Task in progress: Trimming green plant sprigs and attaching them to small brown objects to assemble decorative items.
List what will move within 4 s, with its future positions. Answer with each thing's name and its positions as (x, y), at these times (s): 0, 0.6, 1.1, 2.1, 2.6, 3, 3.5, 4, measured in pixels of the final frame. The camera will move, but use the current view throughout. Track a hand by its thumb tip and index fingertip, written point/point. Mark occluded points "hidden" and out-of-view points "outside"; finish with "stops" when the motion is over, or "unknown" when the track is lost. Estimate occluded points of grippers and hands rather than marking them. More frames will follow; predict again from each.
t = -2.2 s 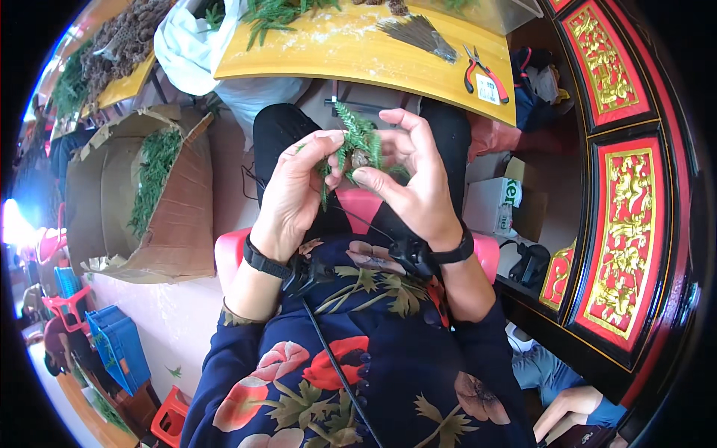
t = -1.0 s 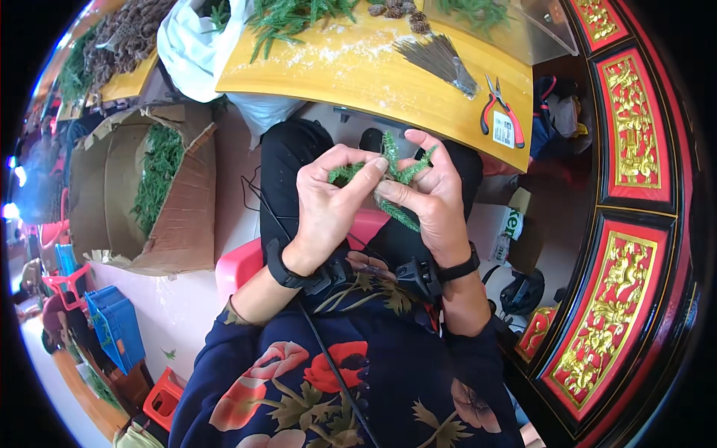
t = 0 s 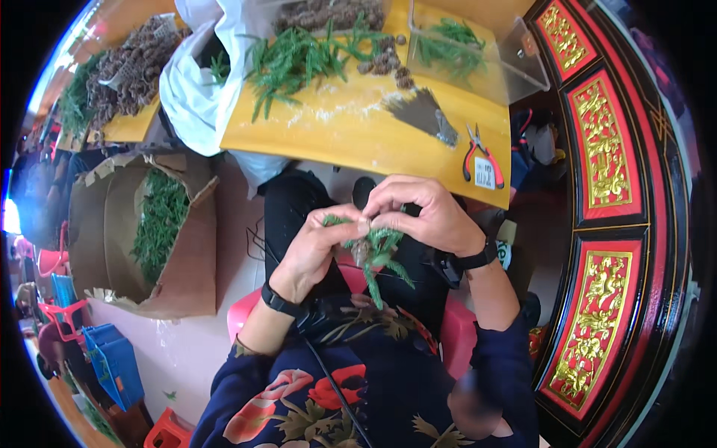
green sprig with pine cone: (370, 249) (345, 243) (341, 254) (338, 256) (321, 263) (330, 248) (341, 249) (364, 235)
left hand: (362, 229)/(365, 226) (350, 233)/(351, 232) (344, 231)/(349, 230) (339, 233)/(348, 228) (324, 228)/(335, 226) (333, 222)/(336, 226) (343, 225)/(344, 229) (358, 229)/(353, 225)
right hand: (379, 217)/(379, 216) (354, 220)/(351, 217) (364, 221)/(349, 211) (364, 222)/(350, 214) (357, 219)/(339, 218) (357, 215)/(343, 204) (361, 219)/(347, 209) (375, 210)/(380, 210)

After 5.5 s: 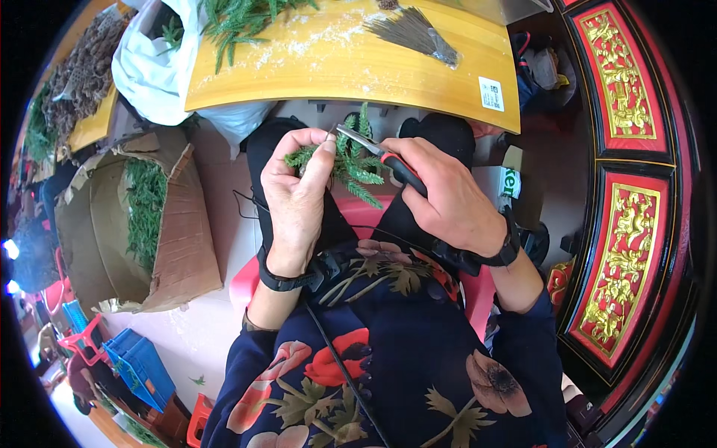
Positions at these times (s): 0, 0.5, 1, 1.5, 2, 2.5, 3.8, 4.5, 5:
green sprig with pine cone: (344, 160) (349, 165) (350, 164) (349, 164) (349, 159) (338, 153) (345, 160) (346, 169) (351, 187)
red and black pliers: (387, 157) (388, 160) (387, 160) (386, 165) (378, 142) (371, 142) (375, 153) (384, 149) (389, 154)
left hand: (330, 139)/(332, 138) (336, 149)/(342, 143) (341, 150)/(346, 143) (338, 147)/(341, 143) (332, 143)/(334, 135) (320, 137)/(324, 129) (331, 148)/(338, 142) (328, 152)/(336, 148) (333, 161)/(340, 158)
right hand: (413, 184)/(392, 146) (404, 190)/(379, 163) (399, 192)/(377, 168) (401, 195)/(385, 170) (399, 163)/(396, 137) (398, 167)/(388, 133) (405, 181)/(371, 146) (420, 178)/(381, 133) (422, 175)/(385, 139)

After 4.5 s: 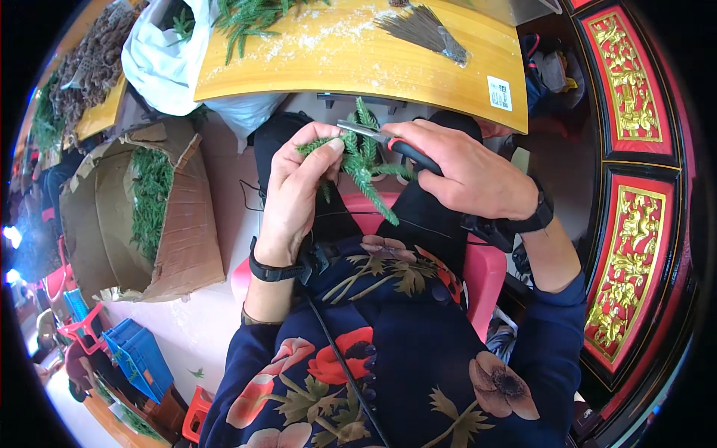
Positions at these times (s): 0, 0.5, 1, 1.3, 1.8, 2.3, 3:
green sprig with pine cone: (353, 160) (357, 179) (353, 151) (338, 141) (340, 142) (352, 173) (349, 153)
red and black pliers: (391, 141) (396, 146) (387, 149) (378, 154) (383, 153) (391, 162) (398, 152)
left hand: (335, 142)/(343, 139) (340, 151)/(347, 149) (343, 147)/(338, 140) (338, 144)/(334, 133) (335, 143)/(325, 131) (332, 142)/(341, 146) (329, 160)/(320, 133)
right hand: (426, 172)/(389, 126) (428, 169)/(392, 132) (409, 178)/(393, 143) (401, 184)/(386, 152) (401, 184)/(388, 149) (410, 189)/(395, 149) (416, 176)/(405, 139)

